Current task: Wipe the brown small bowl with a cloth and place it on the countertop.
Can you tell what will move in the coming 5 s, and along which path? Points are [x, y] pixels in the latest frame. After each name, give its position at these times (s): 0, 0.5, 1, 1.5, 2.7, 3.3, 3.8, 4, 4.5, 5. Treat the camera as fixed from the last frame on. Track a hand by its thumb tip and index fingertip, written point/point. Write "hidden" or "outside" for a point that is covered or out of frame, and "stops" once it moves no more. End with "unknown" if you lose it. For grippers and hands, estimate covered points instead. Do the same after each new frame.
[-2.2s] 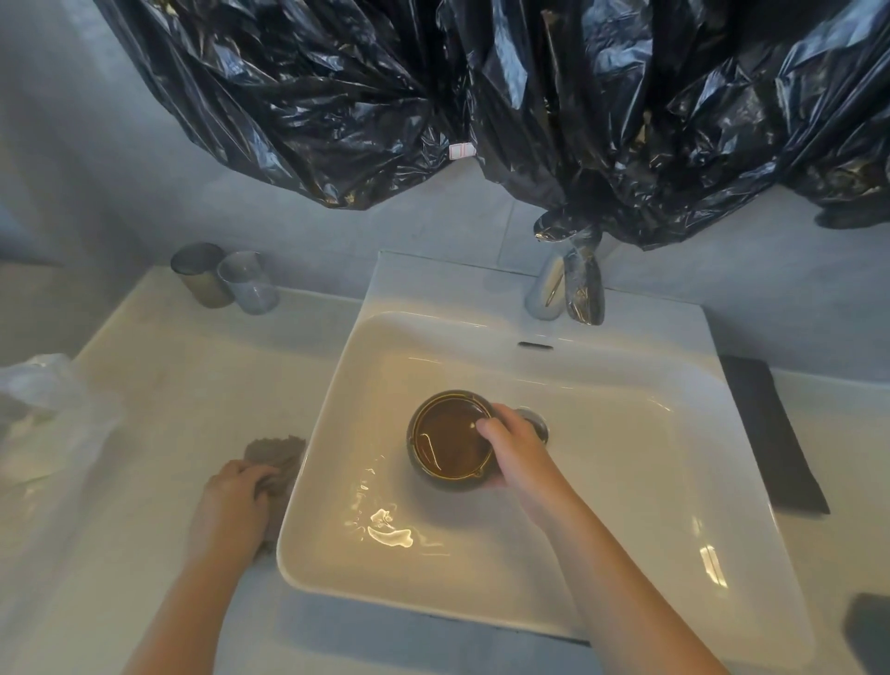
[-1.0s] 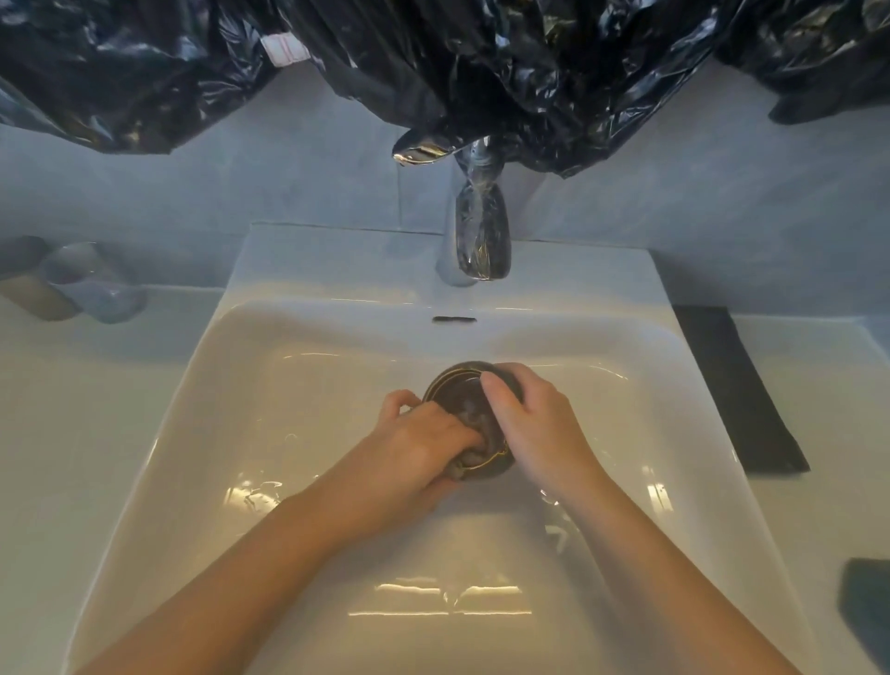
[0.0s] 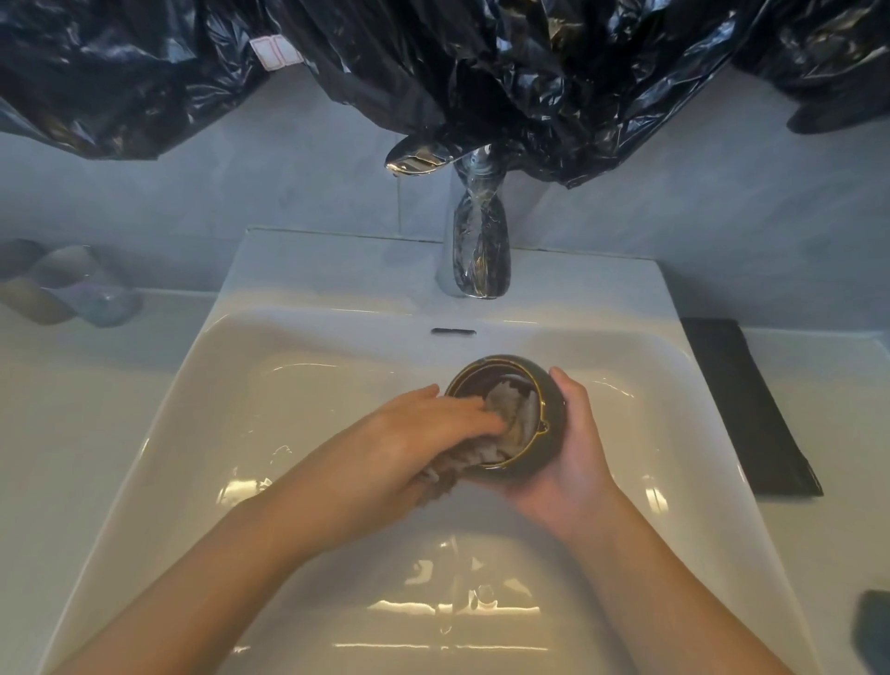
small brown ceramic bowl: [506, 419] [496, 425] [488, 414] [482, 414] [493, 426] [486, 423] [478, 408] [491, 432] [482, 419] [490, 417]
gray-brown cloth: [484, 436] [472, 483] [470, 491] [463, 479] [474, 489] [474, 490] [472, 476] [491, 488] [485, 492] [499, 487]
left hand: [448, 458]/[499, 427] [484, 474]/[509, 452] [479, 432]/[505, 433] [503, 451]/[495, 410] [498, 472]/[514, 444] [496, 473]/[511, 447] [492, 439]/[506, 428] [510, 489]/[526, 472] [513, 464]/[522, 445] [528, 465]/[539, 453]
right hand: [545, 366]/[475, 382] [532, 379]/[472, 399] [486, 411]/[481, 361] [499, 382]/[438, 410] [511, 367]/[456, 394] [521, 360]/[464, 359] [496, 374]/[464, 347] [532, 354]/[467, 360] [517, 373]/[476, 355] [525, 377]/[490, 360]

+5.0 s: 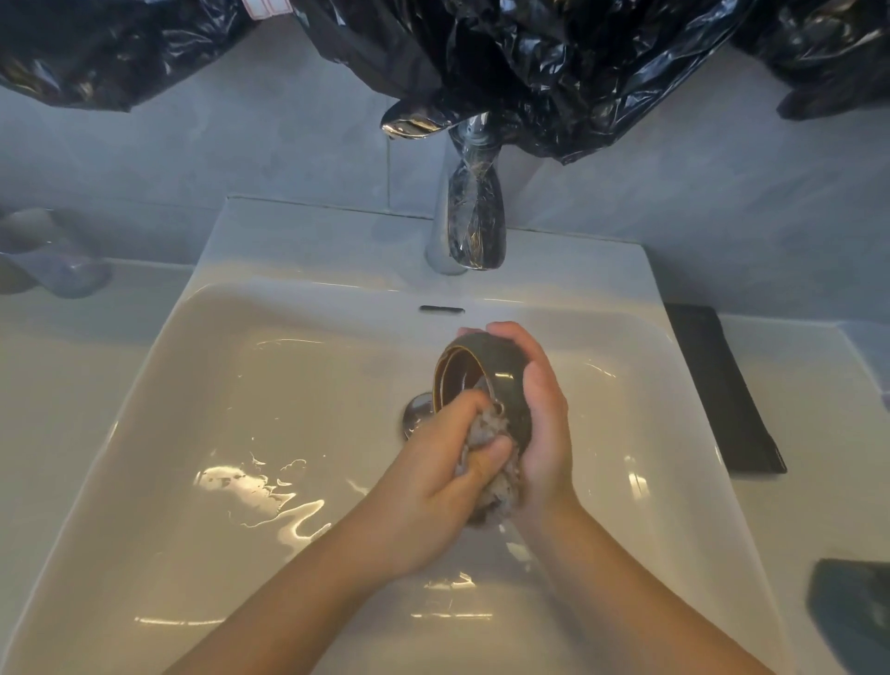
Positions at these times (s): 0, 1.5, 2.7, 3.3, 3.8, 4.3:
small brown ceramic bowl: [481, 391] [487, 379] [513, 365] [506, 389] [508, 392] [504, 396]
gray-brown cloth: [489, 459] [498, 441] [526, 426] [502, 413] [504, 428] [488, 428]
left hand: [519, 438]/[529, 426] [522, 415]/[530, 407] [539, 370]/[552, 377] [498, 452]/[520, 391] [485, 455]/[510, 442] [493, 456]/[458, 436]
right hand: [518, 350]/[482, 334] [526, 334]/[479, 320] [568, 339]/[506, 315] [555, 347]/[488, 344] [556, 347]/[477, 342] [556, 353]/[489, 351]

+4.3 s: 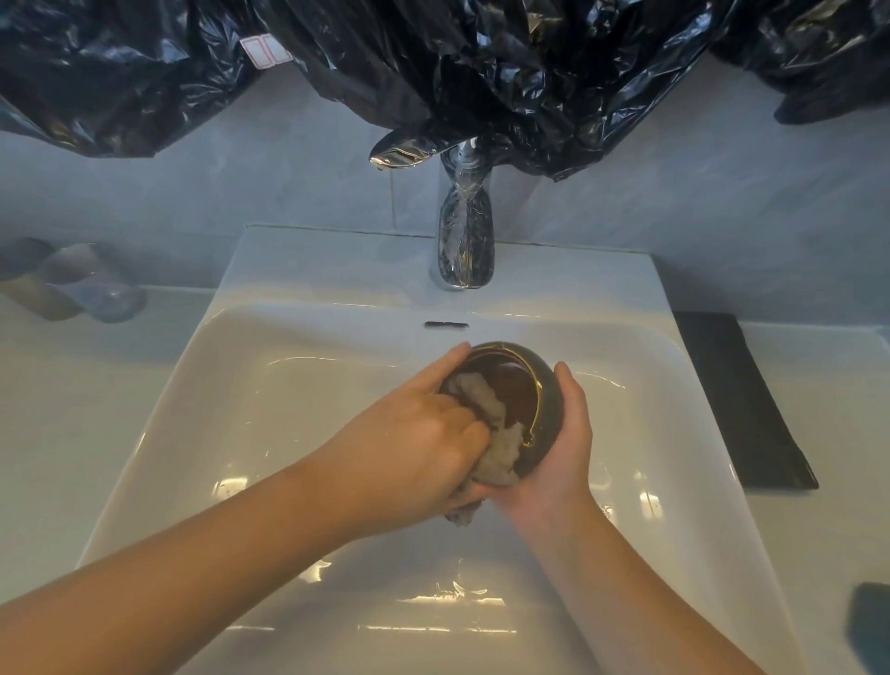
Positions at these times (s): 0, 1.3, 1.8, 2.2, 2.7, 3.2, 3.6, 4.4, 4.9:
small brown ceramic bowl: [503, 409] [504, 402] [505, 397] [506, 396] [514, 399] [497, 408] [503, 408] [487, 396] [479, 386]
gray-brown cloth: [487, 441] [515, 463] [516, 449] [519, 445] [499, 462] [484, 454] [496, 471] [488, 448] [469, 433]
left hand: [491, 470]/[458, 449] [506, 493]/[487, 464] [526, 483]/[495, 407] [514, 477]/[513, 413] [495, 468]/[484, 450] [483, 473]/[439, 417] [472, 486]/[512, 435] [517, 433]/[526, 422] [494, 403]/[488, 378]
right hand: [556, 366]/[487, 365] [554, 365]/[473, 366] [547, 367]/[481, 368] [553, 363]/[487, 366] [564, 363]/[493, 361] [542, 366]/[474, 365] [545, 364]/[471, 369] [521, 377]/[457, 366] [492, 373]/[476, 335]

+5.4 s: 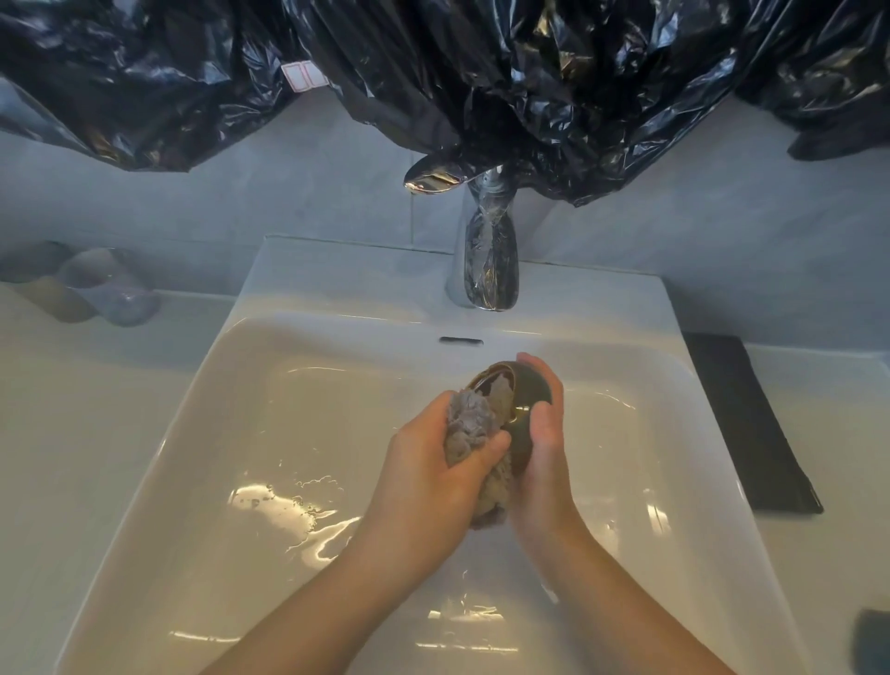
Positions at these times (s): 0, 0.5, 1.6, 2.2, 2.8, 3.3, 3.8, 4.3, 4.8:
small brown ceramic bowl: [512, 411] [489, 400] [476, 427] [456, 417] [470, 406] [465, 436] [481, 427] [481, 418] [475, 437]
gray-brown cloth: [480, 445] [452, 449] [439, 455] [449, 445] [341, 416] [428, 443] [360, 425] [382, 439] [379, 429]
left hand: [508, 431]/[508, 421] [478, 417]/[487, 411] [472, 445]/[476, 430] [453, 457]/[449, 440] [295, 363]/[348, 366] [411, 385]/[449, 366] [319, 369]/[346, 366] [387, 392]/[390, 388] [390, 384]/[394, 363]
right hand: [515, 397]/[496, 359] [479, 421]/[485, 348] [484, 421]/[452, 367] [473, 410]/[453, 397] [512, 400]/[471, 381] [499, 398]/[475, 373] [514, 391]/[487, 377] [512, 368]/[466, 366] [500, 385]/[467, 376]

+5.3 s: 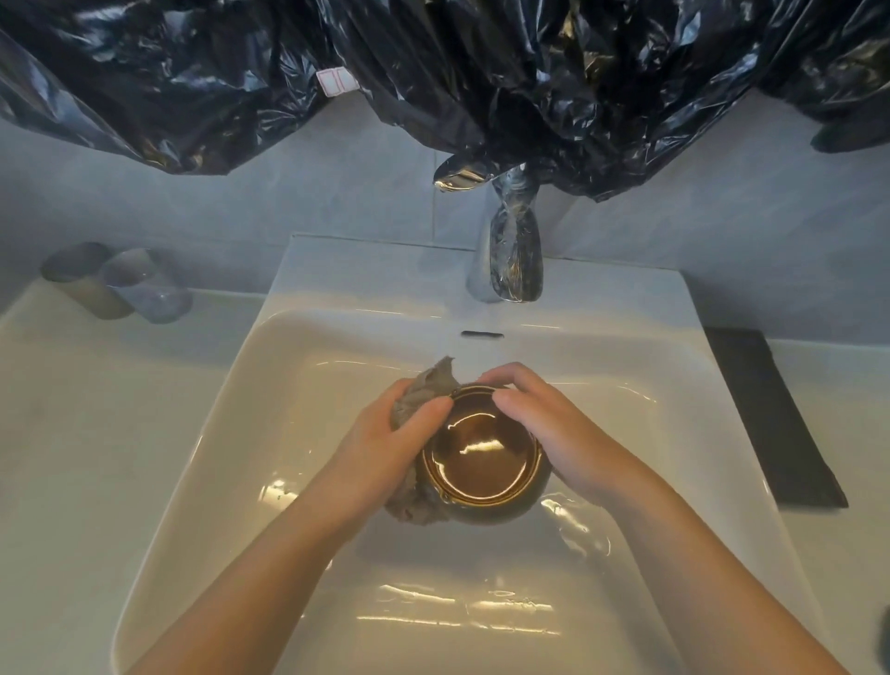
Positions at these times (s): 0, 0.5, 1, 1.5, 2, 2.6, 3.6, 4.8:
small brown ceramic bowl: [483, 452] [467, 421] [474, 445] [475, 464] [440, 409] [451, 401] [451, 410] [442, 439]
gray-brown cloth: [417, 437] [417, 384] [406, 383] [426, 407] [373, 402] [383, 393] [386, 394] [377, 438]
left hand: [452, 393]/[454, 386] [432, 386]/[442, 368] [409, 377]/[403, 338] [454, 422]/[464, 398] [403, 394]/[407, 372] [417, 385]/[421, 361] [423, 381]/[432, 369] [413, 425]/[435, 411]
right hand: [480, 383]/[463, 381] [505, 380]/[479, 362] [493, 388]/[467, 386] [487, 405]/[469, 391] [499, 384]/[473, 389] [485, 410]/[484, 364] [490, 405]/[463, 377] [482, 400]/[447, 405]

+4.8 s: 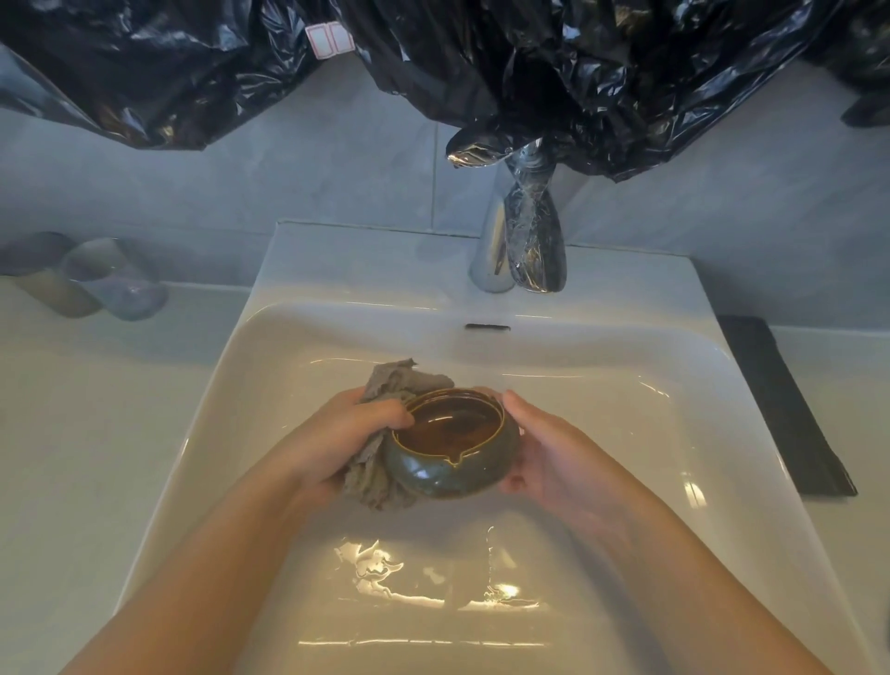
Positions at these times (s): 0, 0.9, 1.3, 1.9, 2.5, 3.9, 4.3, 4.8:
small brown ceramic bowl: [452, 443] [446, 443] [458, 407] [442, 405] [450, 445] [440, 441] [438, 416] [488, 411]
gray-brown cloth: [381, 444] [374, 443] [391, 422] [372, 410] [378, 445] [365, 440] [374, 413] [394, 401]
left hand: [420, 428]/[444, 413] [419, 429]/[434, 415] [421, 399]/[426, 382] [404, 397]/[415, 375] [423, 430]/[431, 416] [419, 428]/[423, 410] [415, 398]/[411, 390] [376, 343]/[412, 347]
right hand: [495, 399]/[455, 405] [487, 410]/[452, 397] [483, 407]/[482, 367] [476, 415]/[475, 372] [489, 408]/[456, 399] [479, 425]/[455, 396] [441, 477]/[476, 353] [472, 457]/[493, 355]

